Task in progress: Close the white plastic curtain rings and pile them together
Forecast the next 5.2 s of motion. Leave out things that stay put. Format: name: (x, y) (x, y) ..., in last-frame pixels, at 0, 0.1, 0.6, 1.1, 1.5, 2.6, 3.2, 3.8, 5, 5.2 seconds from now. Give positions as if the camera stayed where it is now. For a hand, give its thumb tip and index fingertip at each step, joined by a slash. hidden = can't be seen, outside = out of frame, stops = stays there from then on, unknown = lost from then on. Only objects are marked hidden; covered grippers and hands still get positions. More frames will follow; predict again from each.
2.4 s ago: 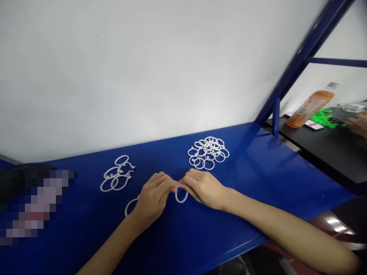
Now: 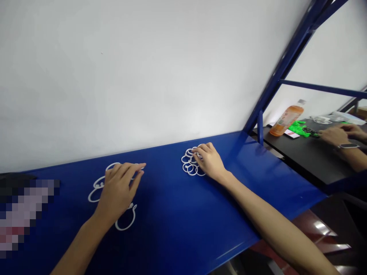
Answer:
white plastic curtain ring: hidden hidden (173, 189) (173, 192) (173, 201) hidden hidden hidden hidden hidden
white plastic curtain ring: (126, 218) (126, 218) (126, 218) (126, 218) (126, 218) (126, 218) (143, 203) (166, 192) (173, 201) (174, 201)
left hand: (143, 172)/(146, 166) (152, 176)/(154, 171) (164, 183)/(165, 183) (167, 187)/(164, 186) (168, 190)/(166, 192) (150, 197)/(151, 183) (146, 195)/(143, 198) (167, 190)/(160, 191) (170, 194)/(163, 205) (169, 194)/(162, 207)
right hand: (193, 154)/(191, 152) (186, 163)/(184, 159) (175, 185)/(170, 180) (174, 188)/(173, 188) (172, 195)/(170, 198) (196, 150)/(195, 150) (202, 145)/(202, 147) (173, 192)/(170, 188) (174, 196)/(171, 196) (174, 196)/(170, 196)

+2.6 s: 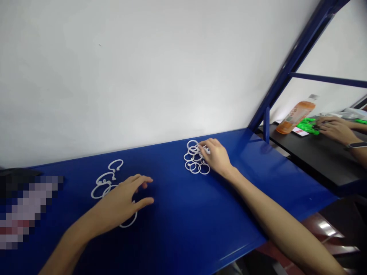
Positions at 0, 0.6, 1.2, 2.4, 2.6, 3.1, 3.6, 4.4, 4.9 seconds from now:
white plastic curtain ring: (128, 218) (145, 202) (168, 191) (176, 201) (177, 201) (169, 193) (212, 142) (220, 152) hidden
white plastic curtain ring: (116, 165) (116, 165) (116, 165) (116, 165) (116, 165) (116, 165) (116, 165) (122, 169) (160, 173)
left hand: (152, 196)/(154, 181) (148, 193)/(146, 196) (169, 189)/(163, 189) (172, 193)/(165, 204) (172, 193)/(165, 205) (172, 187)/(169, 191) (125, 169)/(111, 171) (133, 169)/(126, 173) (160, 180)/(160, 168)
right hand: (200, 148)/(198, 148) (205, 143)/(206, 144) (175, 190)/(172, 187) (177, 195)/(173, 194) (177, 195)/(173, 195) (176, 189)/(174, 188) (215, 140)/(213, 140) (217, 150)/(218, 151) (205, 156)/(203, 154)

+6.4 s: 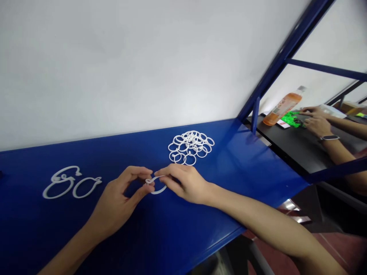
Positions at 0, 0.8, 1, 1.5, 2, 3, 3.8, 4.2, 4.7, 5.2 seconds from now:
white plastic curtain ring: (157, 185) (159, 204) (159, 209) (163, 195) (207, 143) hidden hidden hidden hidden hidden
white plastic curtain ring: (85, 187) (85, 187) (85, 187) (85, 187) (105, 184) (142, 177) (162, 197) (163, 198) (192, 156) hidden
white plastic curtain ring: (65, 174) (65, 174) (65, 174) (65, 174) (65, 174) (65, 174) (65, 174) (65, 174) (65, 174) (75, 171)
left hand: (152, 184)/(148, 176) (146, 195)/(154, 197) (149, 199)/(155, 201) (154, 193)/(155, 188) (118, 174)/(102, 180) (142, 183)/(142, 180) (150, 189)/(151, 195) (149, 188)/(151, 198) (135, 174)/(135, 168) (83, 173)/(82, 164)
right hand: (163, 179)/(156, 178) (161, 198)/(159, 201) (161, 202)/(159, 205) (162, 188)/(157, 189) (208, 141)/(205, 143) (171, 175)/(165, 165) (161, 190)/(159, 188) (165, 190)/(163, 191) (192, 153)/(189, 154) (202, 147)/(203, 151)

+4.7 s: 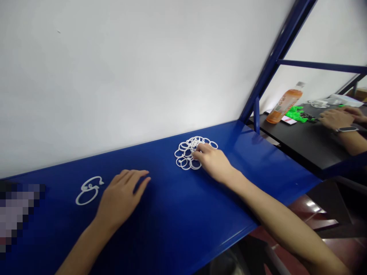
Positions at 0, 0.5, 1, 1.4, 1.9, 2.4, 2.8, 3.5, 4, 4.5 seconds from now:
white plastic curtain ring: (92, 183) (97, 181) (122, 178) (137, 184) (159, 195) (168, 191) (166, 186) (168, 206) (195, 154) hidden
white plastic curtain ring: (87, 196) (87, 196) (87, 196) (87, 196) (87, 196) (87, 196) (87, 196) (87, 196) (107, 197) (116, 197)
left hand: (147, 180)/(147, 174) (104, 183)/(103, 175) (125, 180)/(131, 170) (145, 177)/(148, 168) (164, 186)/(167, 171) (162, 188)/(165, 184) (161, 186)/(159, 183) (162, 195)/(162, 204) (133, 181)/(137, 175) (119, 188)/(125, 181)
right hand: (197, 157)/(194, 158) (205, 151)/(207, 154) (205, 151)/(202, 148) (186, 161)/(183, 156) (167, 191)/(168, 189) (170, 184)/(170, 184) (167, 190)/(167, 184) (169, 203)/(169, 203) (194, 151)/(190, 152) (198, 151)/(196, 152)

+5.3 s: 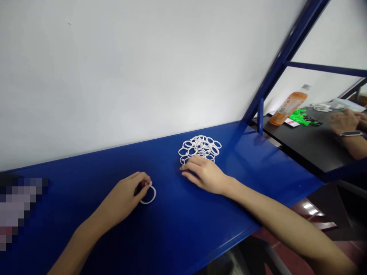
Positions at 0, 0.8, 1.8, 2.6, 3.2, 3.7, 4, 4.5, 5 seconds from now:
white plastic curtain ring: (147, 194) (177, 205) (197, 156) hidden hidden hidden hidden hidden hidden
left hand: (150, 183)/(150, 185) (169, 194)/(169, 202) (167, 185)/(169, 175) stops
right hand: (184, 174)/(182, 171) (179, 197)/(177, 201) (199, 153)/(193, 151) (200, 146)/(202, 139) (189, 159)/(193, 144) (190, 159)/(196, 153) (192, 156)/(196, 144) (190, 161)/(192, 149) (191, 159)/(196, 146)

